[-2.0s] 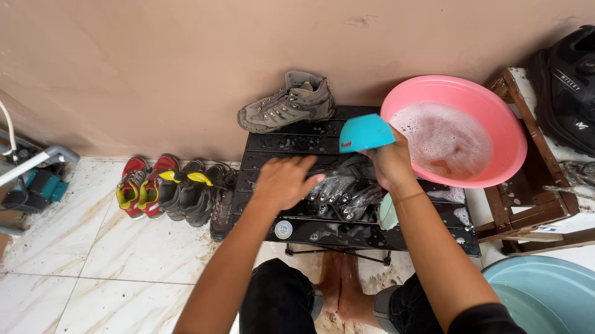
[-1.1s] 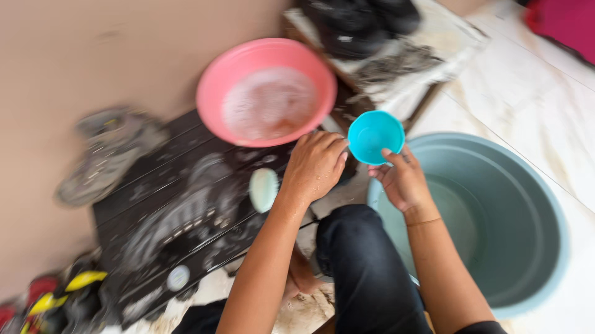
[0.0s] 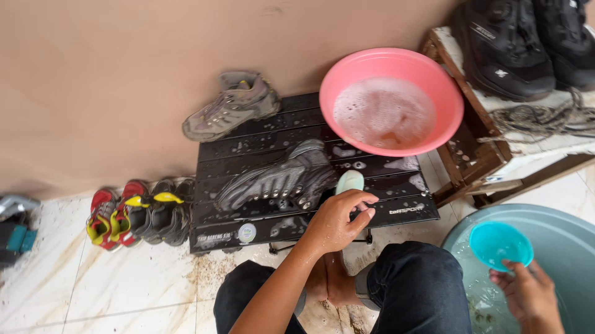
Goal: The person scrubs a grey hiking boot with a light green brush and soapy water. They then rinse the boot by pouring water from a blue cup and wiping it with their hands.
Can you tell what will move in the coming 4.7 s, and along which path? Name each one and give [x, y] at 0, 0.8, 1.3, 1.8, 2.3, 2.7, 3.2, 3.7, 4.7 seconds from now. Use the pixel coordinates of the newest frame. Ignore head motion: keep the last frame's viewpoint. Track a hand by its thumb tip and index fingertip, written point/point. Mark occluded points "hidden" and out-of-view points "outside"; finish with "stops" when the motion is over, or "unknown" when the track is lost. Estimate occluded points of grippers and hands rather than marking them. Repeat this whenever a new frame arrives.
blue plastic cup: [500, 246] [307, 131] [325, 131] [277, 135] [325, 121] [310, 152] [298, 162] [288, 158] [380, 142]
left hand: [372, 212]/[377, 203] [286, 202]/[289, 185] [325, 206]/[315, 168] [291, 205]/[273, 167] [351, 180]/[336, 153] [321, 198]/[320, 172] [287, 213]/[293, 206] [279, 212]/[281, 189] [343, 166]/[343, 161]
right hand: [503, 260]/[504, 260] [312, 145]/[326, 121] [323, 140]/[344, 118] [277, 147]/[298, 119] [327, 140]/[341, 100] [313, 169]/[323, 124] [303, 180]/[313, 137] [289, 172]/[304, 134] [382, 152]/[405, 133]

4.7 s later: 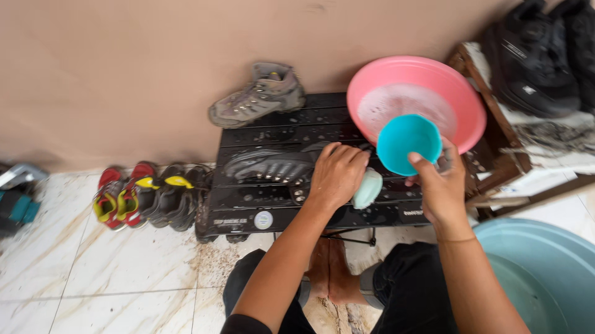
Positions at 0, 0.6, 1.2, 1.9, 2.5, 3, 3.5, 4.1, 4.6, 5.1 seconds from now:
blue plastic cup: [409, 145] [499, 332] [459, 289] [473, 207] [361, 140] [302, 125] [255, 140] [318, 142] [362, 141] [361, 154]
left hand: [369, 165]/[369, 161] [539, 312]/[541, 309] [518, 314]/[517, 313] [375, 183]/[379, 171] [333, 183]/[340, 167] [303, 172]/[299, 147] [256, 169]/[243, 150] [333, 188]/[332, 155] [317, 197]/[325, 167] [260, 188]/[259, 157]
right hand: [412, 154]/[433, 139] [481, 322]/outside [475, 316]/[480, 310] [498, 210]/[482, 209] [370, 136]/[376, 132] [304, 120]/[321, 114] [250, 138]/[273, 124] [316, 152]/[335, 117] [365, 149]/[388, 126] [365, 163]/[383, 141]

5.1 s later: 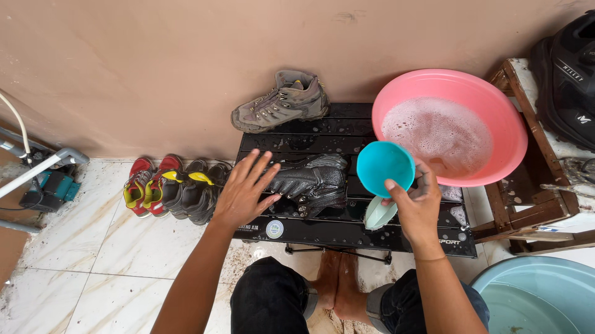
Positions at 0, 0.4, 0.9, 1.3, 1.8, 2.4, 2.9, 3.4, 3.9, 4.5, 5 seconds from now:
blue plastic cup: [385, 169] [390, 171] [397, 169] [397, 170] [395, 171] [395, 172] [391, 173] [390, 173] [391, 174] [397, 169] [537, 227]
wet dark grey hiking boot: [302, 183] [300, 180] [302, 176] [301, 175] [302, 172] [289, 154] [294, 152] [294, 170] [313, 181] [308, 177] [301, 181]
left hand: [278, 194]/[280, 164] [256, 188]/[241, 162] [251, 186]/[235, 159] [251, 186]/[239, 168] [255, 180]/[245, 165] [247, 170]/[244, 175] [270, 193]/[250, 150] [319, 196]/[290, 201] [311, 196]/[327, 159] [340, 162]/[316, 146] [479, 227]/[481, 211]
right hand: [389, 180]/[411, 158] [395, 183]/[413, 161] [401, 180]/[416, 159] [400, 181]/[415, 160] [400, 182]/[413, 162] [400, 182]/[412, 164] [397, 184]/[407, 165] [397, 184]/[407, 164] [399, 184]/[410, 162] [405, 180]/[417, 161] [561, 244]/[558, 227]

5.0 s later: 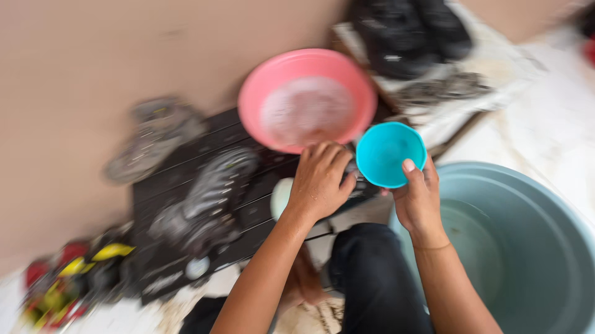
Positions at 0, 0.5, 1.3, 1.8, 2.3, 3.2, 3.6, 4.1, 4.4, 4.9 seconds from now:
blue plastic cup: [390, 154] [434, 267] [423, 281] [431, 210] [290, 142] [196, 169] [182, 181] [173, 178] [190, 157] [212, 138]
left hand: [355, 174]/[351, 160] [463, 234]/[464, 226] [449, 196]/[449, 192] [389, 191]/[397, 183] [248, 191]/[250, 173] [178, 233]/[171, 211] [182, 241]/[170, 214] [177, 238]/[151, 214] [206, 230]/[193, 196] [234, 204]/[232, 179]
right hand: [407, 160]/[405, 147] [431, 256]/[447, 254] [431, 290]/[432, 277] [438, 218]/[434, 212] [298, 140]/[300, 137] [195, 169]/[209, 150] [179, 182]/[196, 156] [169, 181]/[188, 155] [185, 156]/[207, 138] [207, 136]/[231, 121]

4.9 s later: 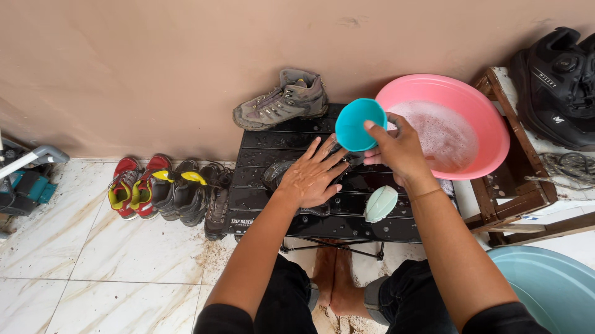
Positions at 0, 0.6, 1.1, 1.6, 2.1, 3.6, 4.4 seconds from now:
blue plastic cup: [361, 124] [375, 123] [551, 208] outside outside [366, 130] [314, 139]
left hand: [341, 188]/[347, 166] [342, 172]/[354, 160] [491, 196]/[482, 196] outside outside [328, 209]/[335, 179] [275, 179]/[265, 152]
right hand: [365, 121]/[380, 117] [364, 136]/[397, 106] [558, 223]/[567, 216] outside outside [374, 123]/[382, 127] [315, 136]/[332, 129]

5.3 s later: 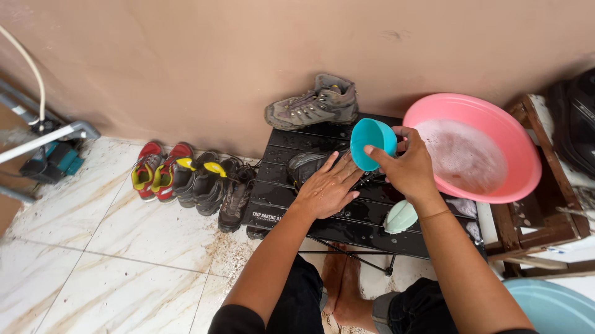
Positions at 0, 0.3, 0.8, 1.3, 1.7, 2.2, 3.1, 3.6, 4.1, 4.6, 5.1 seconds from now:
blue plastic cup: [373, 144] [334, 143] [394, 157] [415, 188] [399, 200] [409, 197] outside outside [520, 326] [540, 273] [407, 158]
wet dark grey hiking boot: [314, 170] [314, 170] [331, 179] [340, 173] [343, 155] [337, 163] [335, 162] stops
left hand: [361, 196]/[364, 171] [323, 174]/[303, 150] [323, 175]/[278, 165] [323, 195]/[312, 157] [320, 145]/[308, 141] [323, 152]/[307, 149] outside [509, 322]/[513, 317] outside/[555, 328] [477, 224]/[485, 220] [323, 152]/[325, 147]
right hand: [366, 146]/[393, 133] [326, 158]/[355, 123] [392, 165]/[421, 146] [410, 201]/[445, 182] [406, 209]/[431, 187] [423, 200]/[430, 189] outside outside outside [555, 289]/[545, 286] [427, 167]/[423, 173]

